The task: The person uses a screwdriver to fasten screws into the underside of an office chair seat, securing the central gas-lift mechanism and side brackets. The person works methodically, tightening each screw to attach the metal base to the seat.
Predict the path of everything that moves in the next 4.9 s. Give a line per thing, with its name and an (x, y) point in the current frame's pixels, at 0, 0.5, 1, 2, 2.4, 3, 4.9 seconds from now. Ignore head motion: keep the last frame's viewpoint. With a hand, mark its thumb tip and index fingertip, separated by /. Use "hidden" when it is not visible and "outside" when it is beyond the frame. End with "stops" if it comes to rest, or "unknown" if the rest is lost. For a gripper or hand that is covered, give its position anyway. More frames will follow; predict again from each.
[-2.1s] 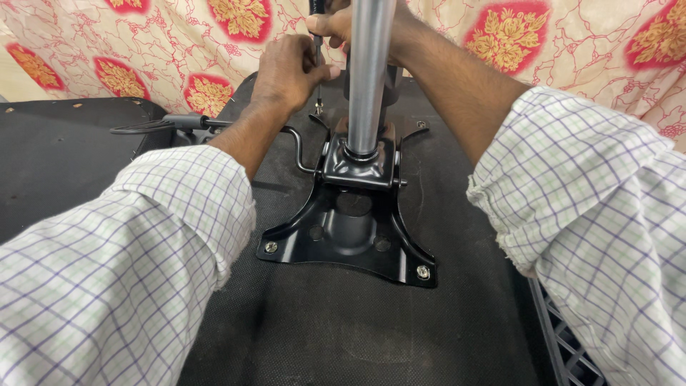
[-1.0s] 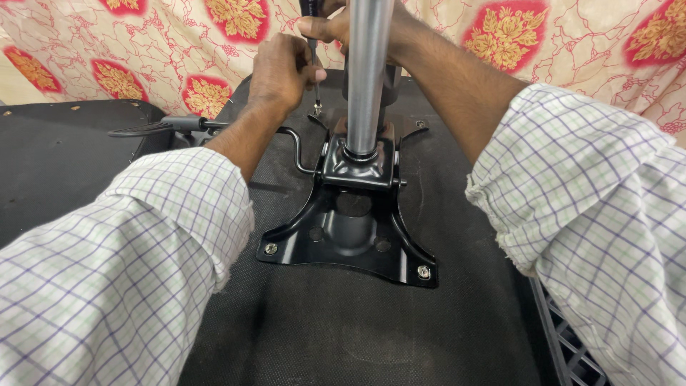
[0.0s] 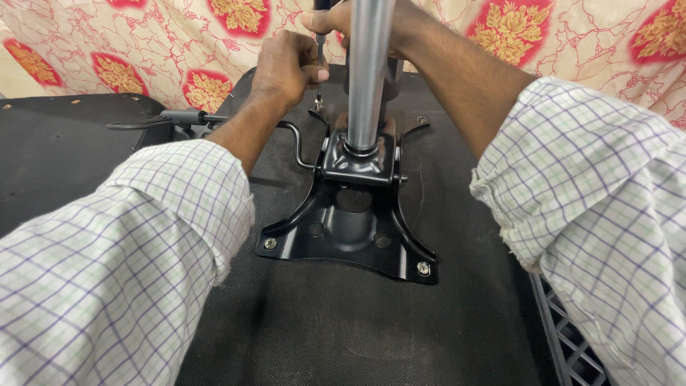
black-handled screwdriver: (320, 30) (317, 26) (321, 14) (331, 22) (329, 17) (323, 16) (320, 18)
left hand: (321, 75)/(312, 76) (332, 66)/(315, 64) (328, 71)/(311, 82) (326, 105)/(325, 94) stops
right hand: (312, 23)/(327, 32) (315, 19)/(329, 31) (306, 12)/(324, 19) outside outside outside outside

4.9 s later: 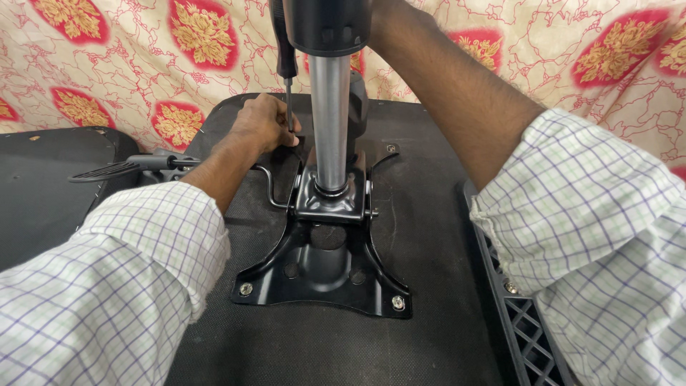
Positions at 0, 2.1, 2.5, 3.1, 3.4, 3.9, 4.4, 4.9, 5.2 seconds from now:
left hand: (296, 145)/(294, 129) (295, 146)/(294, 134) (296, 145)/(293, 134) (295, 145)/(291, 133) (295, 143)/(292, 132) (294, 144)/(292, 133) (289, 136)/(296, 128) (287, 130)/(286, 127) (284, 138)/(286, 131)

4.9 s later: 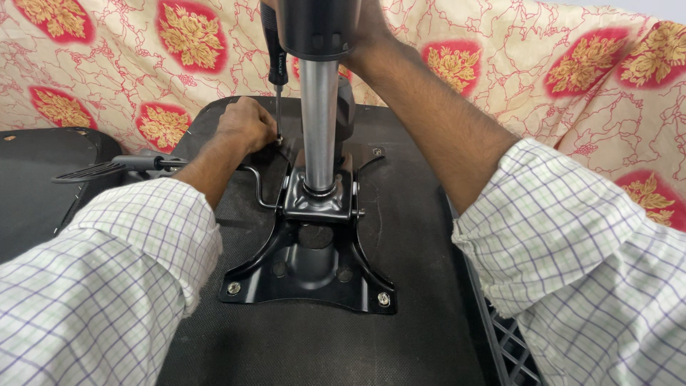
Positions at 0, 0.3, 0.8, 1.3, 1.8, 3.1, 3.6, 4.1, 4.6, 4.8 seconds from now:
left hand: (274, 133)/(273, 130) (271, 140)/(273, 134) (273, 141)/(274, 135) (275, 143)/(273, 136) (279, 147)/(272, 140) (276, 132)/(280, 129) (291, 110)/(269, 108) (288, 104)/(275, 101) stops
right hand: (282, 9)/(286, 27) (287, 9)/(291, 28) (288, 15)/(297, 29) (287, 25)/(296, 39) (286, 25)/(291, 44) (286, 19)/(291, 31) (292, 8)/(296, 18) (292, 20)/(299, 33) (269, 6)/(295, 29) (275, 6)/(292, 33)

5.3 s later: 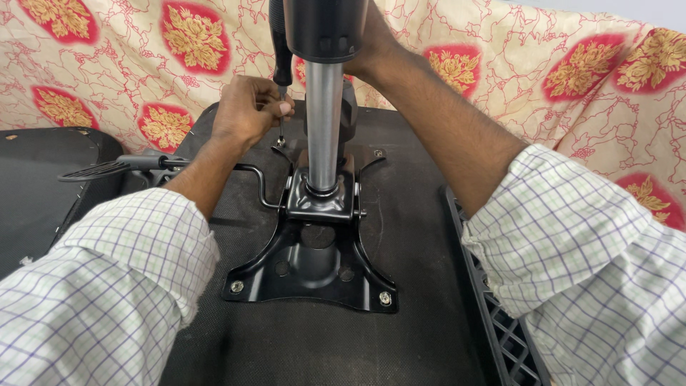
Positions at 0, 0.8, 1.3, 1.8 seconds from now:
black-handled screwdriver: (282, 72) (287, 74) (288, 82) (290, 89)
left hand: (295, 105)/(286, 107) (293, 111)/(281, 108) (286, 137)/(286, 123) (278, 156)/(283, 133)
right hand: (308, 40)/(310, 46) (311, 40)/(315, 42) (294, 27)/(303, 47) (312, 52)/(319, 57)

